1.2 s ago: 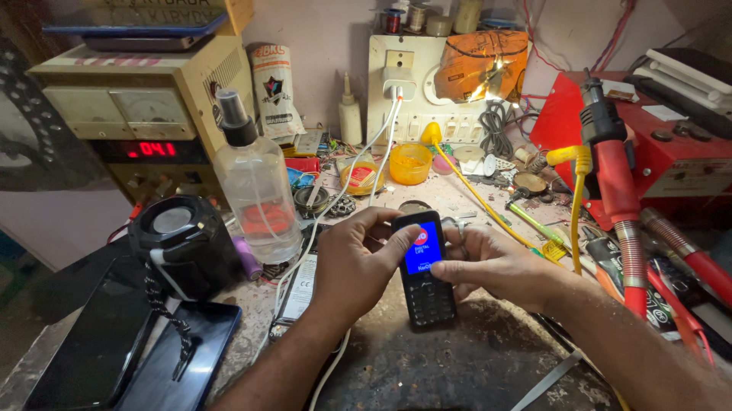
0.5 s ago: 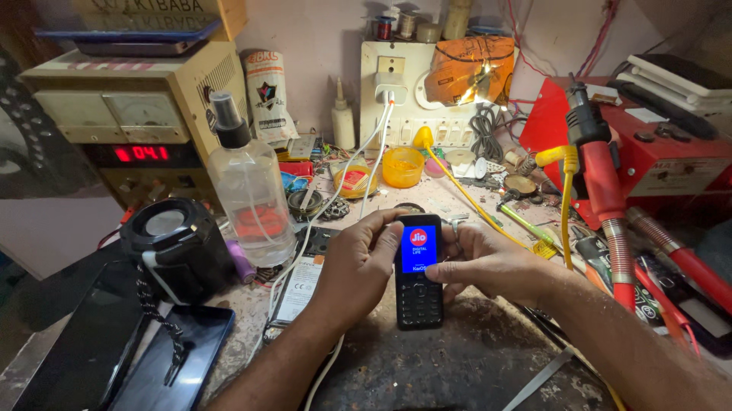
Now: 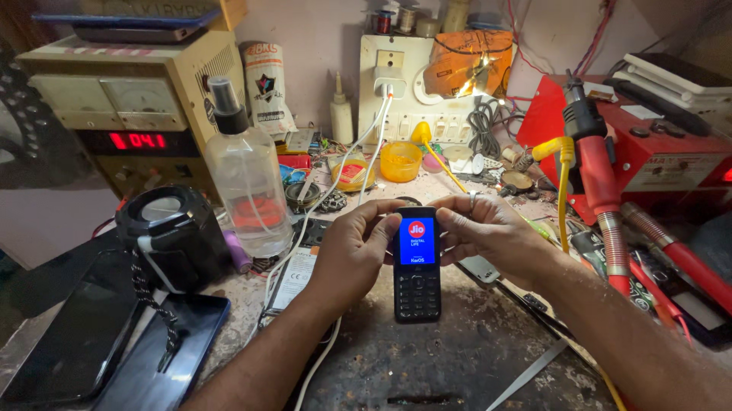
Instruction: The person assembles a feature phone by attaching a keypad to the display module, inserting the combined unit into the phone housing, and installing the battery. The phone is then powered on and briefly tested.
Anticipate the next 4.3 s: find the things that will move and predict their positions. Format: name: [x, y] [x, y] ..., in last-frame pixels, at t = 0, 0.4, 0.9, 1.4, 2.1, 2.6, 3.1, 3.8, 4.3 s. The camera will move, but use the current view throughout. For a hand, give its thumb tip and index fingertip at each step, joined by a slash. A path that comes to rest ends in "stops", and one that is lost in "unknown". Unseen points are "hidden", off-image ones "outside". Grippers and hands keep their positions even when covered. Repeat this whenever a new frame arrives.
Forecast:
black Jio feature phone: [417, 264] [417, 262] [409, 235] [411, 211] [412, 212] [411, 213] stops
left hand: [396, 218]/[408, 209] [397, 220]/[409, 199] [387, 205]/[394, 176] [394, 222]/[392, 177] [409, 243]/[396, 182] [408, 244]/[396, 186] [410, 246]/[399, 188] [408, 247]/[395, 194] [409, 246]/[398, 200]
right hand: [442, 214]/[424, 221] [438, 211]/[424, 219] [428, 240]/[407, 220] [423, 240]/[409, 207] [425, 237]/[405, 195] [423, 239]/[405, 192] [426, 249]/[405, 190] [421, 239]/[398, 198] [420, 239]/[402, 199]

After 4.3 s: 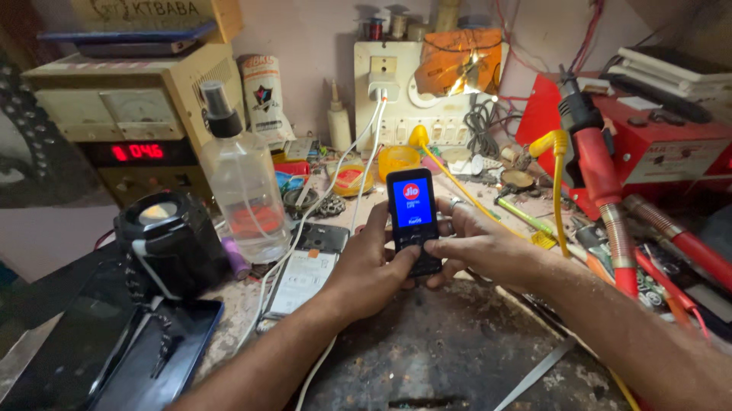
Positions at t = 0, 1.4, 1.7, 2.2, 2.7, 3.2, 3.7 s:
right hand: [424, 243]/[404, 204] [428, 247]/[406, 214] [428, 251]/[405, 215] [430, 252]/[405, 209] [430, 253]/[406, 210] [431, 257]/[408, 218] [430, 259]/[410, 223]

